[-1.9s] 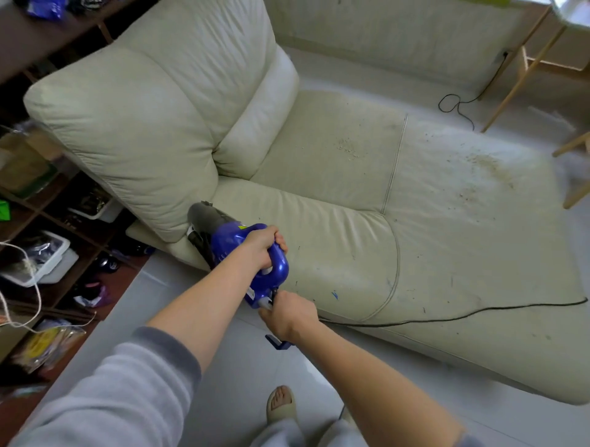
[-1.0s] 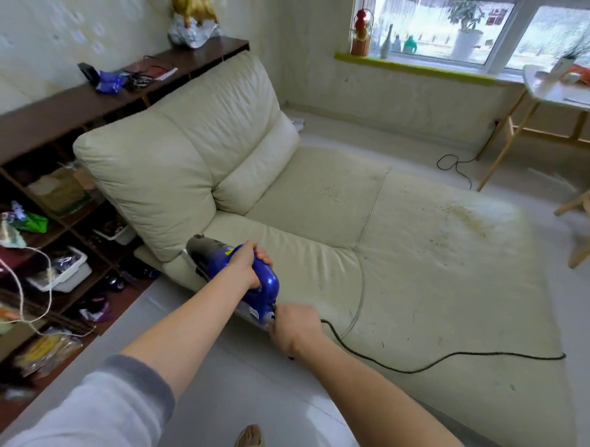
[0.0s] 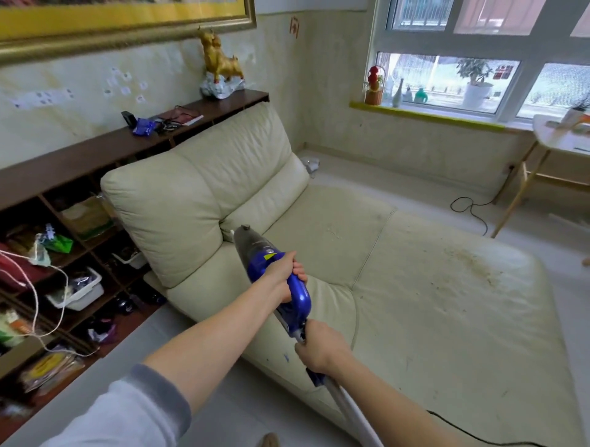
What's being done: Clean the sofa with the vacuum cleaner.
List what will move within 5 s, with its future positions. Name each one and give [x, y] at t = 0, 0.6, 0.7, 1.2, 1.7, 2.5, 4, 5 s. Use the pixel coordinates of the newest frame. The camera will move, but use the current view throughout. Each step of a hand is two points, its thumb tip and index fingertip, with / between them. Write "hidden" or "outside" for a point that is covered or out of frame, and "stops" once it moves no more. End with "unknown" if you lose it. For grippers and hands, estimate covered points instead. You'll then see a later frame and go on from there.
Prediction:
blue corded stick vacuum cleaner: [267, 267] [258, 240] [262, 238] [284, 246] [309, 265] [392, 331] [242, 271] [347, 336]
left hand: [300, 254]/[294, 262] [284, 229]/[280, 228] [289, 233]/[286, 230] [316, 240]/[315, 238] [343, 272]/[346, 267] [438, 339]/[446, 338] [278, 273]/[273, 269] [391, 339]/[394, 335]
right hand: [301, 338]/[303, 336] [284, 278]/[292, 273] [285, 278]/[291, 275] [317, 286]/[318, 291] [333, 314]/[334, 321] [434, 413]/[436, 422] [261, 326]/[264, 332] [381, 418]/[386, 425]

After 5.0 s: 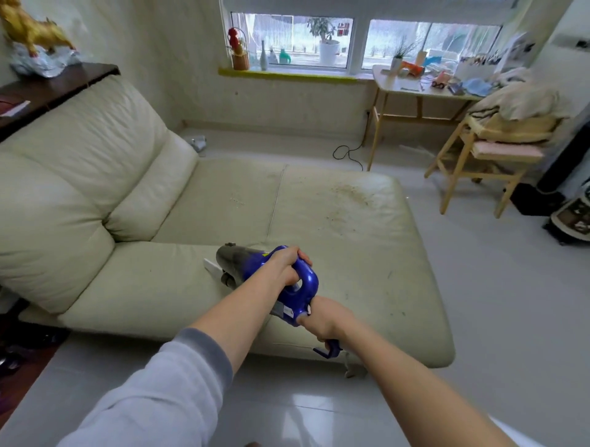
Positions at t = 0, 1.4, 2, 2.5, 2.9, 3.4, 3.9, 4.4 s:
blue corded stick vacuum cleaner: [261, 269] [235, 273] [153, 272] [198, 275] [265, 285] [339, 303] [372, 317] [294, 309]
left hand: [298, 260]/[298, 254] [274, 259]/[272, 258] [193, 255]/[186, 253] [238, 260]/[238, 255] [302, 269]/[311, 270] [376, 293]/[389, 294] [409, 301]/[413, 303] [331, 288]/[333, 291]
right hand: [301, 316]/[306, 319] [280, 325]/[285, 326] [195, 310]/[201, 314] [245, 311]/[251, 316] [315, 328]/[320, 331] [392, 361]/[394, 361] [428, 383]/[434, 387] [350, 370]/[355, 370]

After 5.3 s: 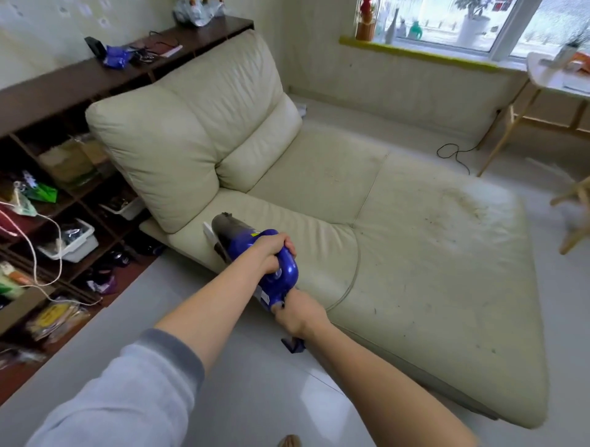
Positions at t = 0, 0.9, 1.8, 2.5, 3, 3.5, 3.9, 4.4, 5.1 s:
blue corded stick vacuum cleaner: [249, 247] [368, 310] [533, 395] [458, 340] [271, 269] [250, 271] [309, 297] [428, 369] [529, 386]
left hand: [289, 244]/[285, 240] [406, 303]/[420, 305] [584, 396]/outside [501, 329]/[518, 340] [310, 255]/[309, 259] [289, 263]/[286, 262] [349, 289]/[352, 288] [470, 363]/[505, 384] [572, 379]/outside
right hand: [280, 303]/[283, 310] [412, 382]/[417, 389] outside [516, 439]/[523, 441] [316, 334]/[322, 338] [286, 330]/[293, 335] [353, 364]/[359, 369] outside outside

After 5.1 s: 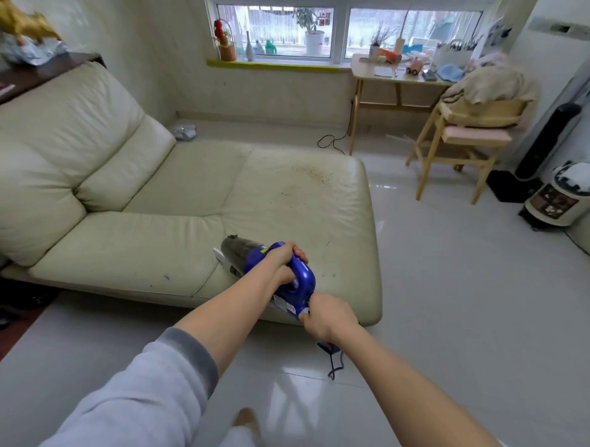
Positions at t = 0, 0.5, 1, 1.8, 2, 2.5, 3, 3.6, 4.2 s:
blue corded stick vacuum cleaner: [262, 263] [260, 203] [286, 190] [313, 221] [325, 236] [353, 193] [353, 186] [336, 193] [341, 122]
left hand: [299, 252]/[296, 249] [286, 200]/[283, 195] [307, 183]/[307, 181] [323, 207]/[327, 205] [330, 217]/[336, 217] [346, 178]/[355, 184] [334, 184]/[359, 184] [319, 194]/[338, 195] [331, 117]/[343, 121]
right hand: [304, 310]/[312, 313] [289, 239]/[292, 242] [321, 219]/[324, 222] [365, 235]/[362, 236] [379, 248]/[377, 250] [405, 219]/[409, 213] [378, 192]/[392, 203] [365, 202]/[377, 203] [359, 134]/[370, 140]

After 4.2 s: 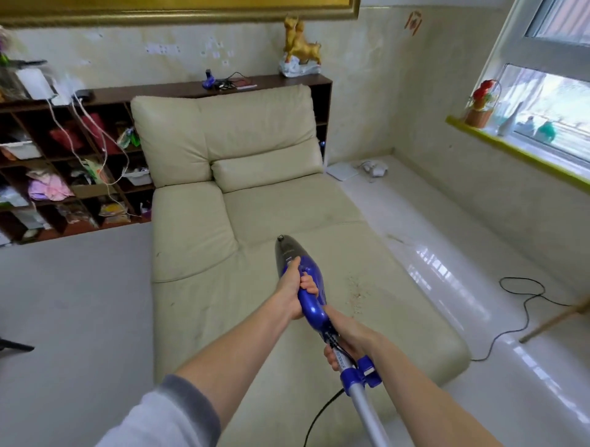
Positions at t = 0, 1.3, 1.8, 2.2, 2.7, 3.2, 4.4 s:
blue corded stick vacuum cleaner: [304, 273] [375, 256] [324, 267] [286, 275] [232, 296] [182, 328] [256, 331]
left hand: [304, 256]/[303, 275] [365, 251]/[369, 260] [315, 260]/[320, 271] [278, 270]/[282, 281] [225, 291]/[228, 304] [175, 322]/[182, 334] [256, 350]/[252, 348]
right hand: [313, 312]/[325, 338] [385, 282]/[396, 302] [336, 293]/[349, 312] [301, 302]/[315, 320] [250, 323]/[265, 340] [202, 358]/[222, 373] [280, 364]/[299, 379]

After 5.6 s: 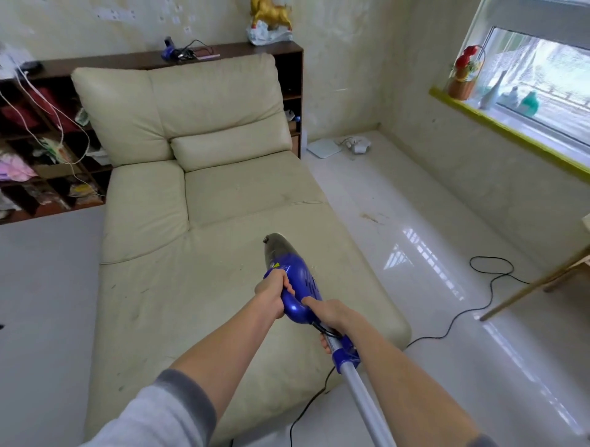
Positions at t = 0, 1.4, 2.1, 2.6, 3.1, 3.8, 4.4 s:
blue corded stick vacuum cleaner: [292, 272] [321, 271] [248, 298] [233, 298] [211, 310] [156, 344] [67, 381]
left hand: [289, 286]/[286, 283] [318, 282]/[317, 282] [247, 315]/[245, 313] [230, 314]/[225, 312] [211, 326]/[204, 324] [156, 363]/[147, 362] [70, 403]/[58, 403]
right hand: [305, 303]/[318, 324] [332, 303]/[342, 324] [262, 334]/[276, 358] [244, 332]/[259, 351] [225, 343]/[240, 365] [170, 383]/[191, 400] [85, 420]/[115, 430]

